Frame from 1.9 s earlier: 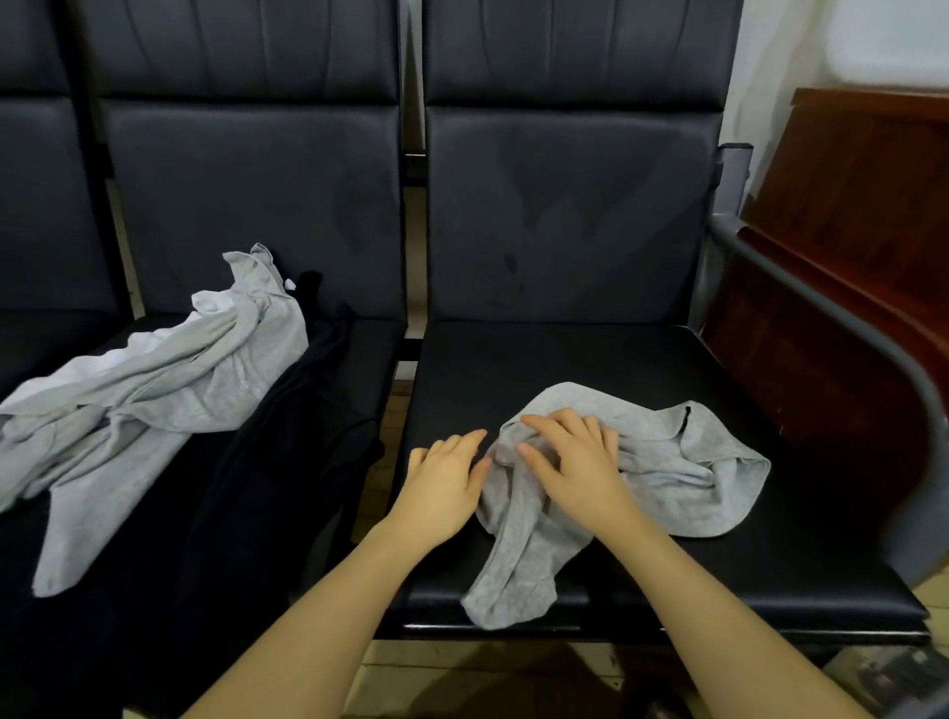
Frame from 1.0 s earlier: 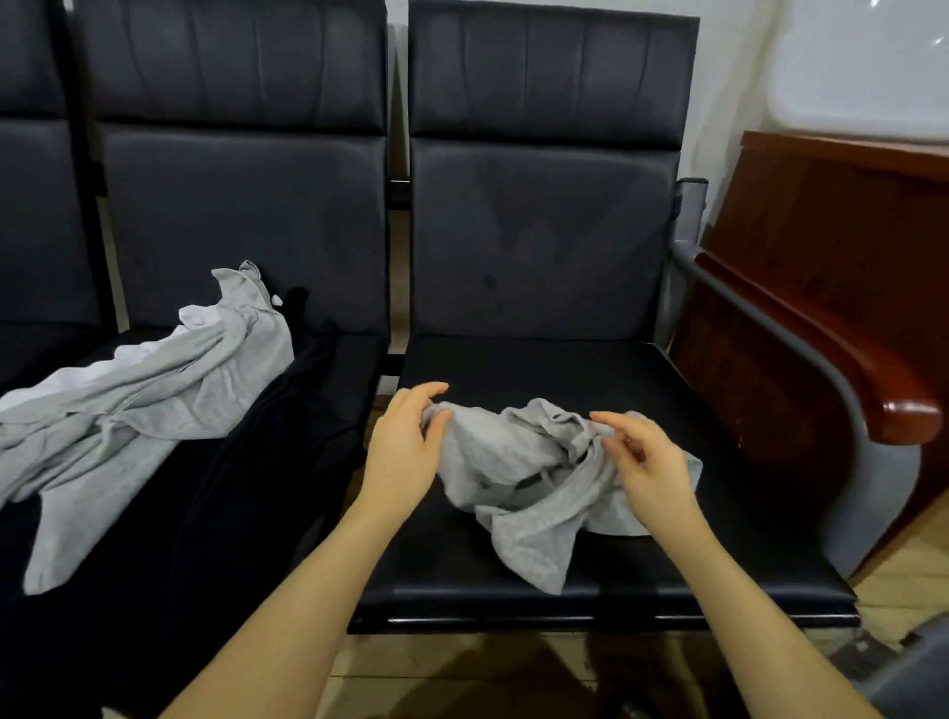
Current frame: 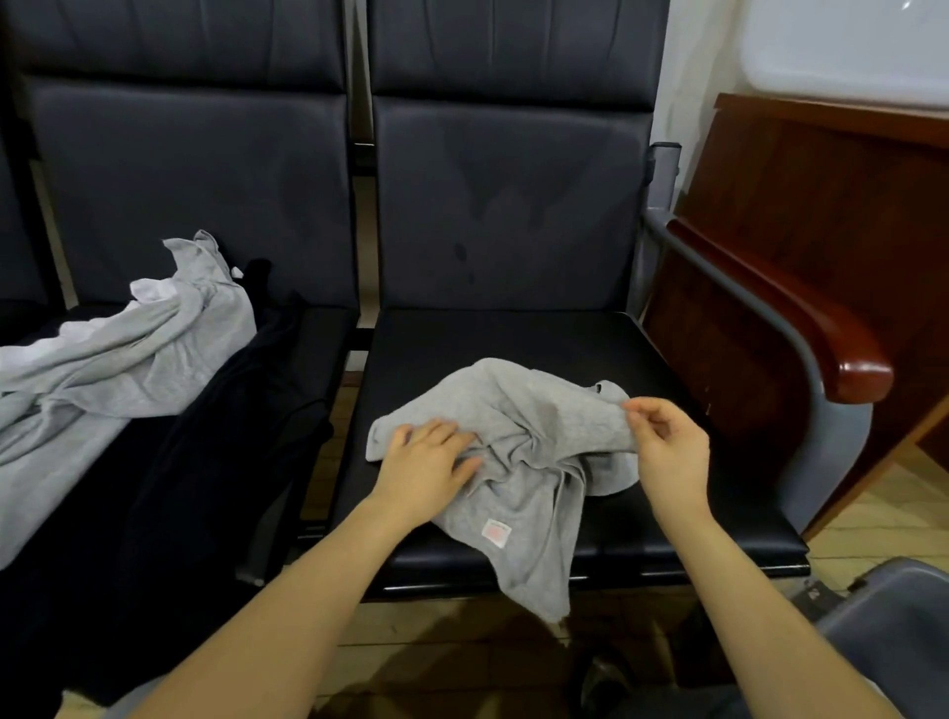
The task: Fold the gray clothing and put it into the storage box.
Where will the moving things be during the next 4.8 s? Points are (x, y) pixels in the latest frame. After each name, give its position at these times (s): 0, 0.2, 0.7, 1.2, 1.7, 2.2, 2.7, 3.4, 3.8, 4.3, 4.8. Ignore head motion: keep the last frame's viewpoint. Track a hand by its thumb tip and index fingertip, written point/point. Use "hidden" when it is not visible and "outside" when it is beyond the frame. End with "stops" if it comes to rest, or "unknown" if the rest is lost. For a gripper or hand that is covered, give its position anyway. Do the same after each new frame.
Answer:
gray tank top: (526, 460) (528, 462) (531, 463) (544, 459) (523, 473) (509, 480) (528, 468) (516, 473) (514, 472) (517, 470) (526, 470)
left hand: (488, 455)/(478, 430) (512, 470)/(503, 459) (500, 462)/(496, 467) (528, 445)/(535, 443) (483, 447)/(488, 444) (460, 404)/(463, 410) (476, 434)/(470, 416) (430, 463)/(441, 432) (412, 436)/(413, 432) (452, 492)/(448, 456) (446, 477)/(448, 455)
right hand: (632, 411)/(622, 404) (611, 437)/(611, 430) (597, 466)/(599, 459) (647, 407)/(628, 398) (570, 413)/(554, 425) (492, 457)/(500, 460) (539, 434)/(547, 441) (486, 427)/(495, 441) (500, 433)/(511, 443) (530, 431)/(510, 429) (553, 441)/(550, 417)

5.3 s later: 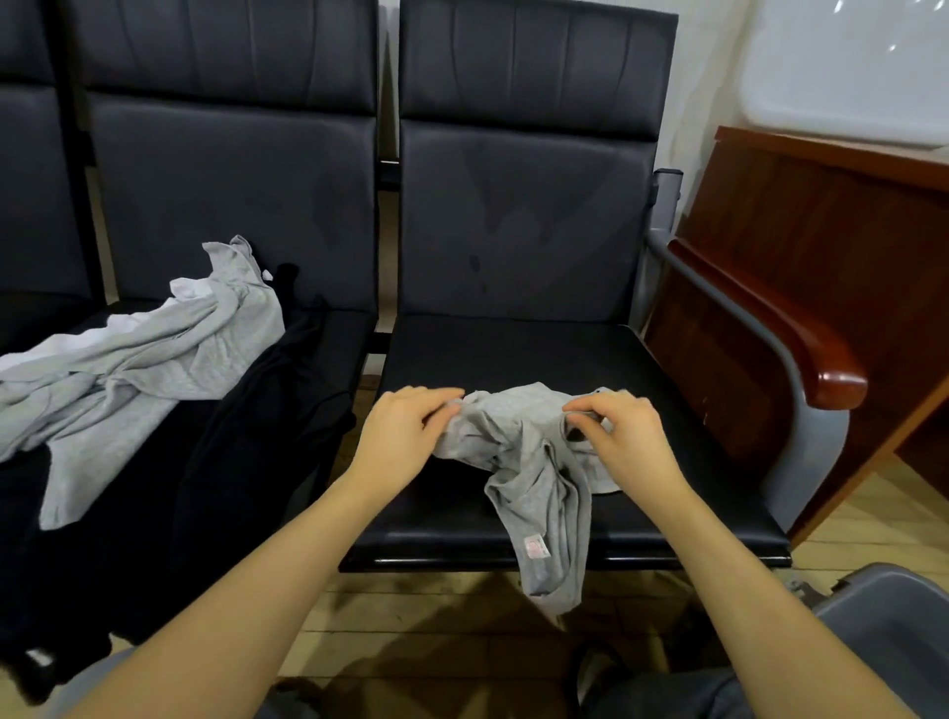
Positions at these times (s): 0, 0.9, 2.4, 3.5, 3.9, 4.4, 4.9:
gray tank top: (534, 460) (540, 369) (518, 423) (649, 416) (586, 488) (536, 496) (520, 530)
left hand: (453, 403)/(460, 390) (447, 27)/(471, 24) (404, 259)/(390, 258) outside (400, 220)/(387, 227) (430, 371)/(415, 375) (421, 411)/(414, 416)
right hand: (573, 412)/(562, 408) (762, 30)/(727, 43) (689, 290)/(685, 295) outside (869, 233)/(840, 237) (687, 383)/(686, 390) (616, 429)/(616, 422)

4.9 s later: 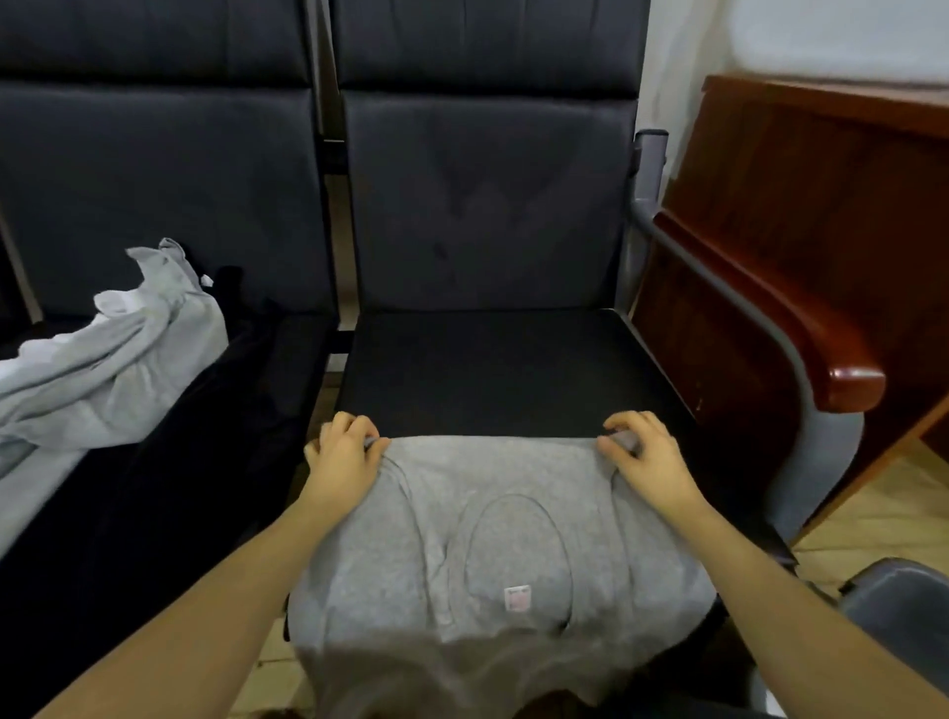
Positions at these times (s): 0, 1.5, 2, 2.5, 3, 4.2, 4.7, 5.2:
gray tank top: (497, 563) (496, 426) (497, 449) (510, 526) (500, 516) (499, 482) (482, 495) (489, 502)
left hand: (380, 434)/(373, 438) (406, 261)/(406, 267) (389, 288)/(379, 301) (369, 458)/(359, 473) (433, 547)/(411, 522) (353, 448)/(349, 413) (341, 396)/(344, 355) (471, 398)/(474, 360)
right hand: (600, 440)/(600, 431) (586, 261)/(582, 265) (620, 296)/(615, 294) (649, 461)/(641, 468) (575, 518)/(576, 481) (491, 459)/(489, 422) (433, 476)/(437, 435) (556, 450)/(547, 428)

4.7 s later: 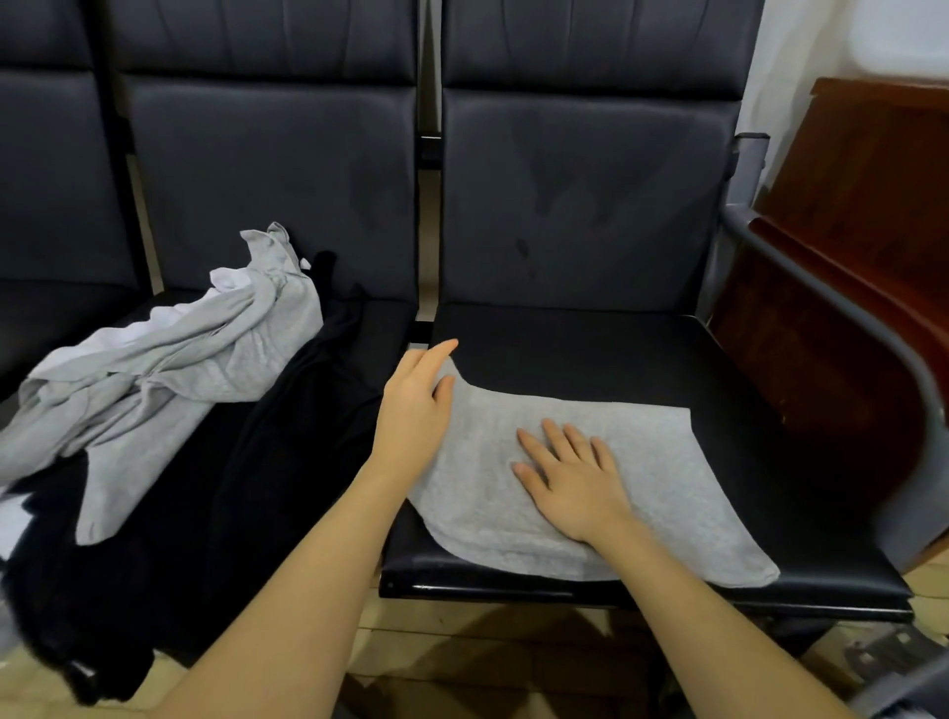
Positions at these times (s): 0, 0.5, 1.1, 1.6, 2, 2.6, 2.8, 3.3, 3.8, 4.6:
gray tank top: (571, 482) (583, 488) (634, 490) (614, 488) (607, 471) (605, 462) (593, 446) (598, 440) (596, 448) (593, 466)
left hand: (443, 372)/(448, 334) (571, 384)/(575, 348) (686, 420)/(682, 388) (591, 437)/(588, 417) (577, 427)/(574, 405) (581, 490)/(572, 437) (561, 465)/(556, 422) (607, 495)/(592, 439) (590, 506)/(578, 448) (533, 427)/(535, 395)
right hand: (519, 460)/(521, 422) (643, 447)/(633, 426) (720, 445)/(713, 426) (642, 435)/(644, 416) (635, 423)/(634, 406) (597, 440)/(597, 401) (619, 425)/(619, 388) (648, 433)/(645, 413) (624, 492)/(624, 450) (637, 446)/(637, 405)

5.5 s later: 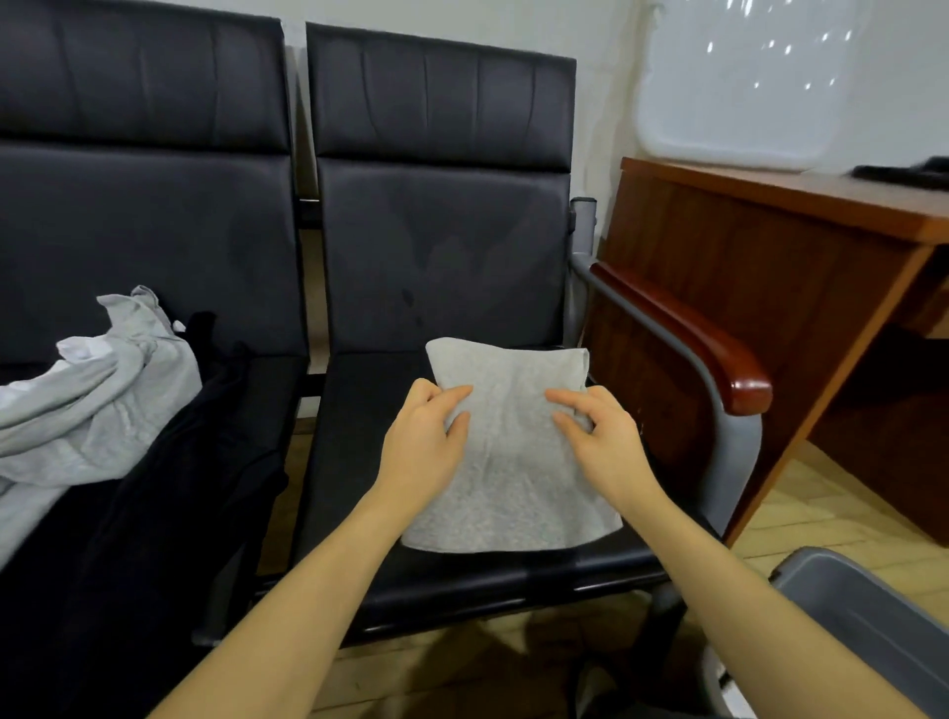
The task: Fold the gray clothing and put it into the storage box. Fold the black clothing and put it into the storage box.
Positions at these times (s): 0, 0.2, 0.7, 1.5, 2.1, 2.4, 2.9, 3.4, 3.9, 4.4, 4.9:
gray tank top: (510, 451) (558, 407) (876, 476) outside outside outside outside hidden hidden hidden hidden
black garment: (163, 526) (163, 526) (163, 526) (163, 526) (163, 526) (163, 526) (163, 526) (163, 526) (163, 526) (162, 561) (190, 534)
left hand: (465, 406)/(465, 372) (509, 356)/(509, 318) (799, 386)/(797, 343) outside outside outside (946, 524)/outside (492, 410)/(495, 371) (95, 472)/(100, 436) (32, 542)/(42, 520) (135, 506)/(138, 480)
right hand: (558, 411)/(548, 389) (612, 367)/(603, 335) outside/(929, 404) outside outside outside outside (579, 400)/(568, 375) (212, 428)/(208, 409) (137, 506)/(151, 460) (249, 458)/(239, 454)

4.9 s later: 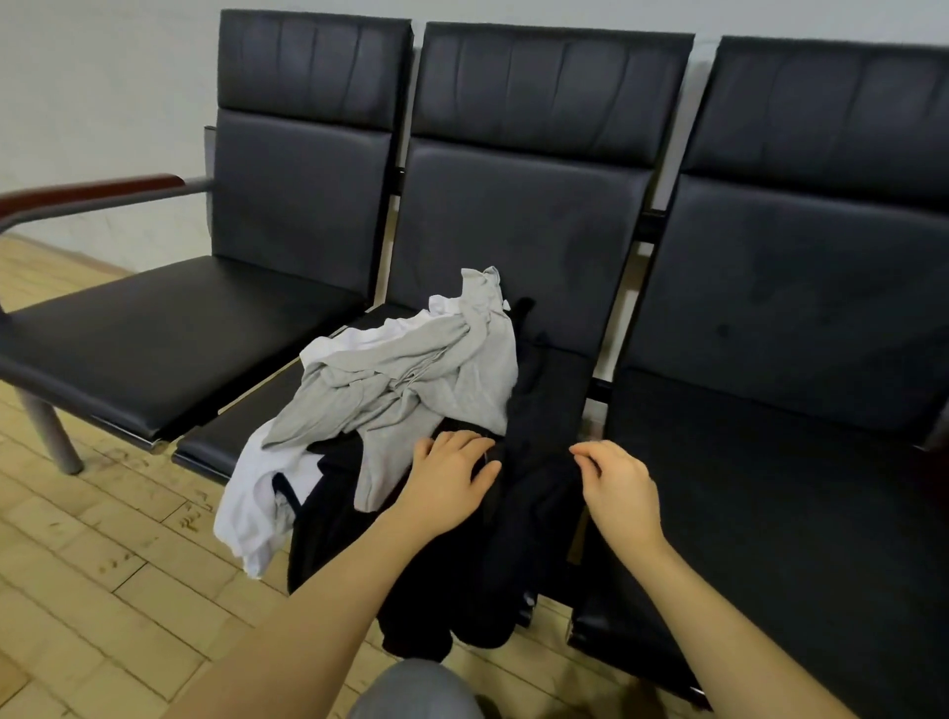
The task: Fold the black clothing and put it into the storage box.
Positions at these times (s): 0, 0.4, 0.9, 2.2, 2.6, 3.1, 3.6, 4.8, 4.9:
black garment: (522, 497) (551, 512) (578, 506) (851, 610) (806, 587) (812, 567) (814, 553) (800, 581) (801, 583)
left hand: (497, 457)/(494, 434) (552, 463)/(547, 428) (563, 422)/(570, 389) (795, 572)/(799, 538) (748, 570)/(748, 532) (742, 548)/(740, 515) (724, 519)/(725, 510) (772, 617)/(752, 563) (754, 608)/(741, 572)
right hand: (582, 453)/(571, 445) (608, 471)/(596, 459) (672, 447)/(653, 433) (897, 607)/(878, 555) (805, 572)/(809, 528) (818, 565)/(823, 529) (803, 592)/(819, 599) (873, 570)/(863, 562) (883, 569)/(870, 560)

